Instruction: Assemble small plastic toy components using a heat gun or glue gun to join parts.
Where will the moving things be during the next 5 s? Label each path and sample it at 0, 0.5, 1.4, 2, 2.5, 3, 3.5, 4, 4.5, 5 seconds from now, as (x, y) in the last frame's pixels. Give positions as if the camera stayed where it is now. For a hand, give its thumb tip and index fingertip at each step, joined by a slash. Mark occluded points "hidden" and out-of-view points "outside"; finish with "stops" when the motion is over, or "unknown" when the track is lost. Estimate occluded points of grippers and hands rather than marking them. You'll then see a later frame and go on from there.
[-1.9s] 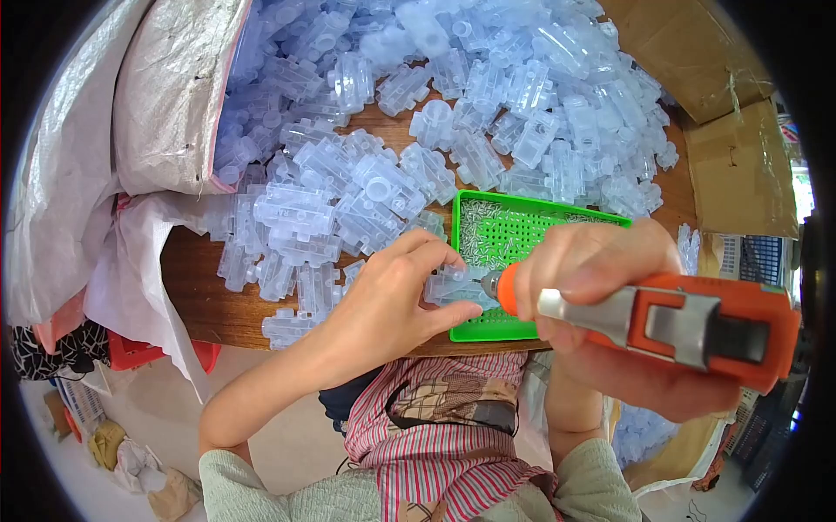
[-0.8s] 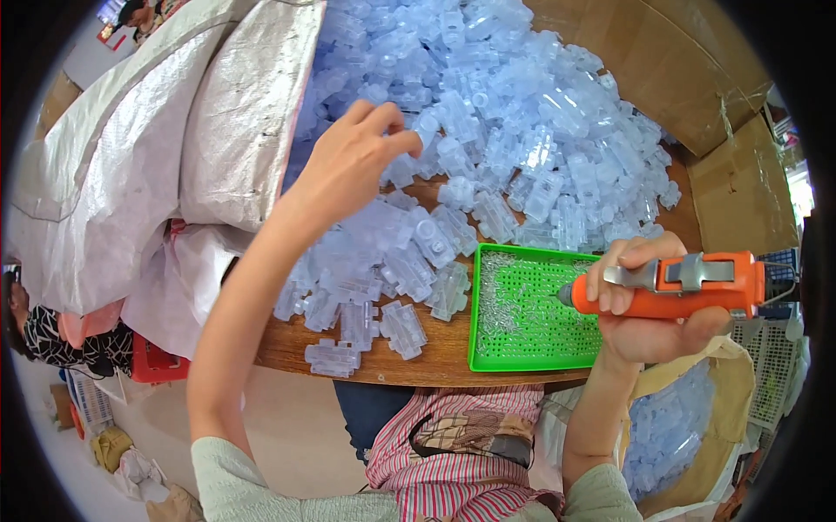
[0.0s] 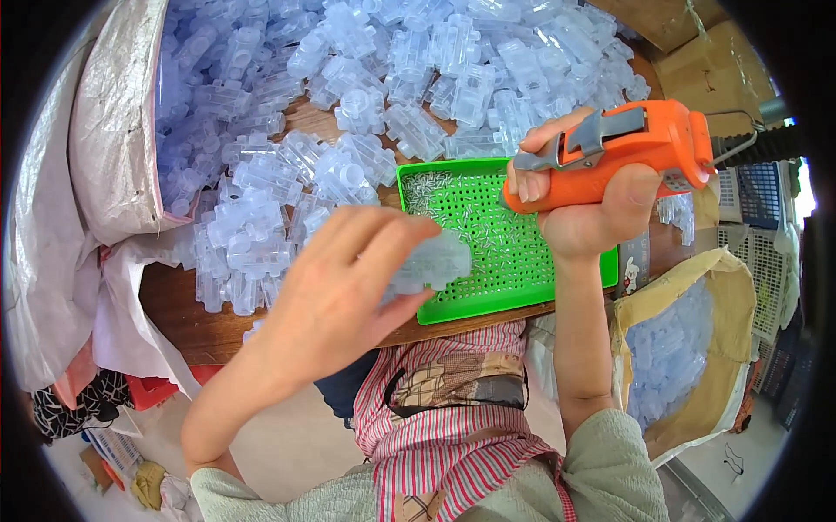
orange electric screwdriver: (611, 159) (659, 256) (523, 229) (674, 189) (635, 154) (603, 144) (650, 267) (692, 277) (606, 250) (566, 251)
translucent plastic toy part: (428, 262) (419, 236) (404, 240) hidden hidden hidden hidden hidden hidden hidden
translucent plastic toy part: hidden hidden hidden hidden (355, 126) (417, 245) (413, 240) (426, 251) (415, 246) (410, 244)
left hand: (407, 286)/(424, 228) (417, 266)/(412, 198) (419, 263)/(406, 188) (317, 208)/(309, 155) (375, 139)/(366, 113) (412, 267)/(414, 213) (412, 272)/(399, 192) (414, 275)/(452, 166) (427, 271)/(387, 124) (427, 271)/(412, 153)
right hand: (660, 178)/(526, 140) (783, 350)/(625, 142) (760, 284)/(389, 159) (778, 266)/(613, 126) (688, 170)/(544, 127) (608, 140)/(563, 87) (776, 333)/(595, 154) unknown

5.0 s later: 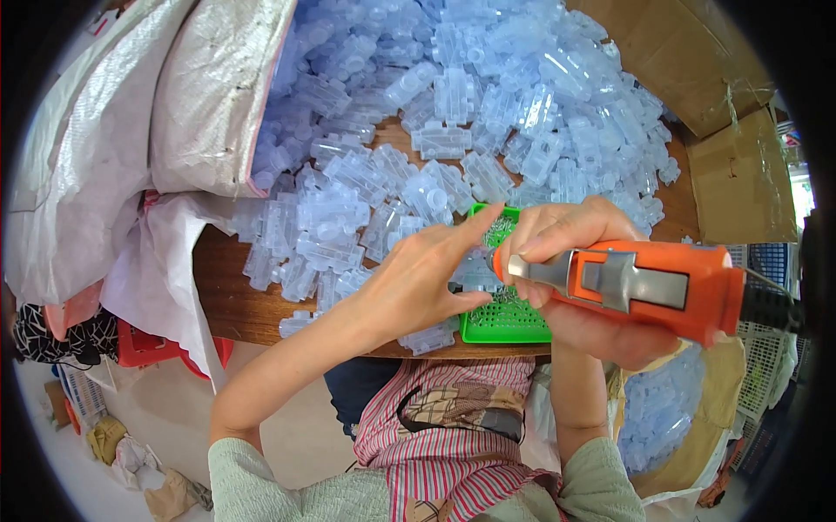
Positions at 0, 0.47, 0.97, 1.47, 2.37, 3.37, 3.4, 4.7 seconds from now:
orange electric screwdriver: (627, 279) (690, 254) (671, 241) (640, 233) (682, 325) (622, 287) (623, 280) (646, 234)
translucent plastic toy part: (441, 140) (441, 140) (444, 129) (455, 150) (469, 270) (467, 267) (467, 265) hidden
left hand: (478, 298)/(494, 195) (402, 195)/(414, 162) (415, 121)/(455, 129) (448, 188)/(456, 103) (461, 290)/(471, 249) (476, 282)/(467, 233) (474, 282)/(466, 230) (455, 241)/(460, 243)
right hand: (677, 315)/(534, 229) (750, 317)/(649, 208) (714, 261)/(608, 207) (631, 235)/(602, 189) (743, 432)/(671, 285) (680, 344)/(527, 232) (701, 340)/(544, 230) (678, 252)/(581, 210)

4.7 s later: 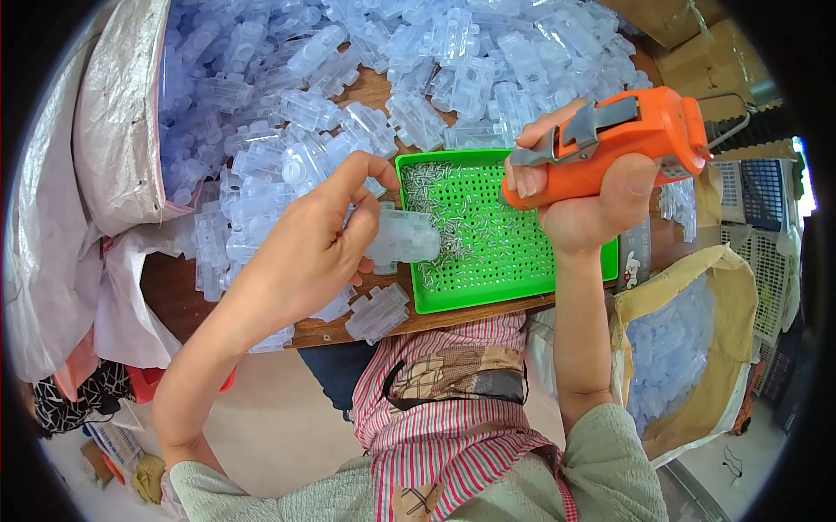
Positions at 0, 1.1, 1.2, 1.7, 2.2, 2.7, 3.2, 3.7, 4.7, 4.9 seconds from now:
orange electric screwdriver: (607, 149) (569, 206) (552, 215) (692, 193) (669, 170) (619, 152) (606, 154) (617, 251) (679, 188) (658, 176)
translucent plastic toy part: (400, 236) (405, 231) (403, 232) (343, 209) hidden hidden hidden hidden hidden hidden
translucent plastic toy part: (315, 52) (315, 52) (315, 52) (315, 52) (320, 45) (388, 133) (408, 245) (417, 243) hidden hidden
left hand: (376, 206)/(387, 206) (409, 262)/(390, 216) (409, 261)/(390, 215) (351, 243)/(317, 184) (329, 57)/(298, 45) (403, 157)/(392, 119) (410, 280)/(403, 179) (417, 274)/(403, 175) (281, 172)/(257, 132) (336, 81)/(310, 48)
right hand: (656, 166)/(520, 136) (770, 365)/(408, 170) (730, 196)/(400, 155) unknown

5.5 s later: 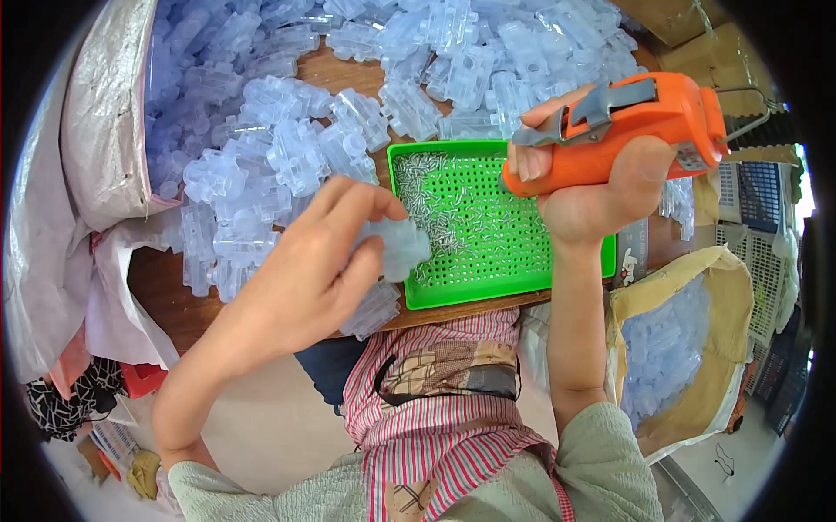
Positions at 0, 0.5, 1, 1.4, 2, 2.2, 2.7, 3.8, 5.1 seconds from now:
orange electric screwdriver: (617, 137) (609, 145) (682, 257) (659, 324) (541, 291) (527, 295) (699, 202) (616, 164) (641, 204)
translucent plastic toy part: (392, 247) (403, 239) (380, 248) (412, 244) (401, 246) (405, 246) hidden hidden hidden
translucent plastic toy part: hidden hidden hidden hidden hidden hidden hidden (406, 242) (454, 280)
left hand: (362, 233)/(384, 205) (409, 272)/(394, 182) (397, 271)/(389, 198) (434, 274)/(400, 142) (436, 262)/(392, 137) (440, 263)/(403, 150) (299, 140)/(283, 118) (389, 271)/(405, 211) (444, 312)/(457, 232)
right hand: (630, 135)/(555, 87) (670, 161)/(533, 117) (775, 412)/(661, 169) unknown

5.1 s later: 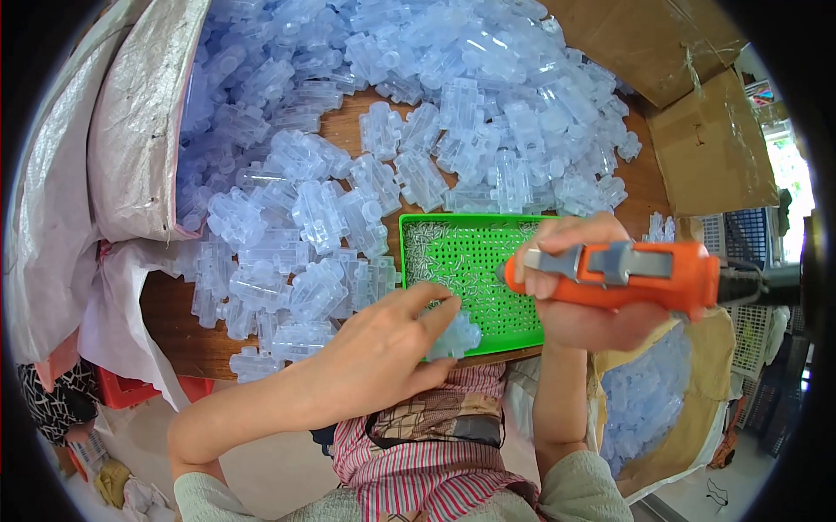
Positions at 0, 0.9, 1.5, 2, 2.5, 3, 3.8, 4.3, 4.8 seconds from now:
orange electric screwdriver: (614, 274) (616, 322) (522, 322) (613, 357) (621, 223) (595, 233) (589, 275) (401, 395) (490, 354)
translucent plastic toy part: (451, 335) (416, 288) (417, 291) (426, 277) hidden hidden hidden hidden hidden
translucent plastic toy part: hidden hidden hidden hidden hidden (384, 85) (412, 313) (409, 307) (409, 304)
left hand: (440, 362)/(456, 293) (408, 317)/(405, 218) (413, 313)/(408, 221) (392, 305)/(402, 248) (390, 126)/(349, 118) (397, 109)/(365, 85) (386, 341)/(398, 287) (397, 332)/(398, 263) (397, 328)/(398, 258)
right hand: (680, 327)/(551, 234) (692, 318)/(553, 226) (481, 337)/(440, 288) (733, 381)/(568, 250) (617, 213)/(567, 166) (664, 245)/(531, 209) (682, 292)/(545, 220) (716, 469)/(515, 293) (427, 354)/(405, 313)

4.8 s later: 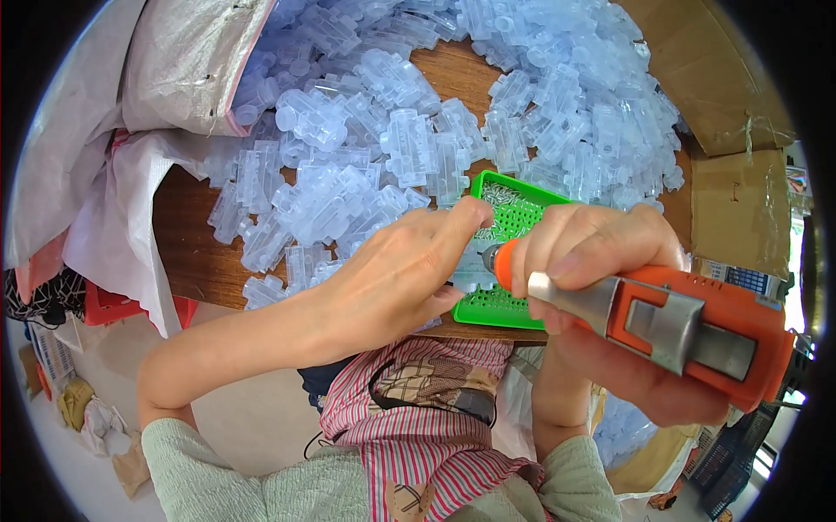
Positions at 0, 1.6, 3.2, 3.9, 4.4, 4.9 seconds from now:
orange electric screwdriver: (653, 317) outside stops
green tray of screws: (536, 254) (536, 254) (518, 246) (547, 263) stops
translucent plastic toy part: (473, 265) (451, 312) (365, 257) (441, 286) (500, 204) (516, 214)
left hand: (449, 287)/(478, 215) (429, 318)/(452, 311) (375, 275)/(374, 248) (417, 304)/(427, 252) (381, 193)/(374, 143) (406, 239)/(400, 168)

